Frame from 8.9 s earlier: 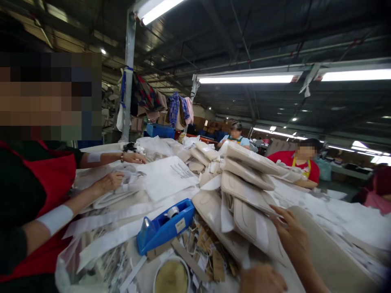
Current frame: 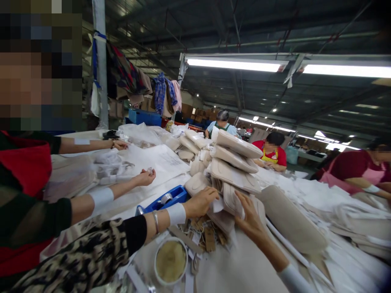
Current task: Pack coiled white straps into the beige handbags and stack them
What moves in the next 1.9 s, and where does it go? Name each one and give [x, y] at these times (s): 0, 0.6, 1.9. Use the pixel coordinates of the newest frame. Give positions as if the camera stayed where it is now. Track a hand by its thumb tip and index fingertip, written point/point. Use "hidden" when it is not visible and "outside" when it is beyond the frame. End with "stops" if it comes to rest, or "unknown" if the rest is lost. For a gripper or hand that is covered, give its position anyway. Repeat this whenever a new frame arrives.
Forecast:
beige handbag: [243, 205] [243, 205] [253, 204]
left hand: [206, 206]/[219, 202] [219, 197]/[219, 194] [251, 212]/[256, 201]
right hand: [239, 214]/[235, 192] [232, 211]/[231, 194] [236, 225]/[234, 210]

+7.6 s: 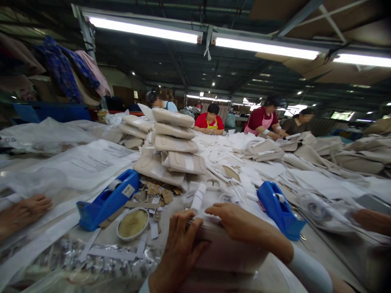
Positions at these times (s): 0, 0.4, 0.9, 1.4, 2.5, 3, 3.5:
beige handbag with coiled white straps: [225, 238] [222, 239] [221, 233] [219, 231] [215, 226] [210, 220] [206, 214]
left hand: [199, 239]/[202, 223] [197, 237]/[200, 226] [198, 233]/[199, 224] [196, 234]/[199, 224] [247, 221]/[247, 227] unknown
right hand: [225, 224]/[205, 220] [209, 214]/[204, 219] [208, 221]/[209, 227] [237, 225]/[231, 234] [266, 222]/[265, 210] unknown

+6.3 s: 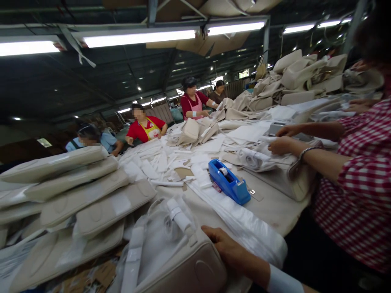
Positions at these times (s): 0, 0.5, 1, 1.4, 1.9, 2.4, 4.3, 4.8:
beige handbag with coiled white straps: [168, 259] [166, 272] [165, 285] [164, 292] [167, 291] [169, 286] [176, 245] outside
right hand: [199, 245]/[192, 248] [212, 235]/[207, 230] [196, 257]/[195, 215] [194, 251]/[198, 209] [192, 247]/[194, 217] [186, 231]/[193, 224] [154, 261]/[145, 246] [165, 253]/[149, 245]

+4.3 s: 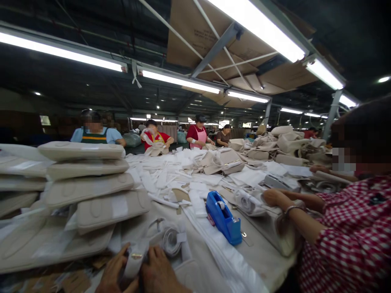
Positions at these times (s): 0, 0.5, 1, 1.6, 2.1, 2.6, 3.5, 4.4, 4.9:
beige handbag with coiled white straps: [165, 269] outside outside outside [157, 281] [165, 278] [145, 280] [165, 275] [155, 278]
right hand: [138, 280]/[135, 258] [154, 272]/[140, 258] [158, 275]/[146, 250] [159, 276]/[146, 271] [163, 262]/[155, 272] [164, 226]/[153, 228] [150, 239]/[139, 243] [76, 286]/outside [64, 289]/outside

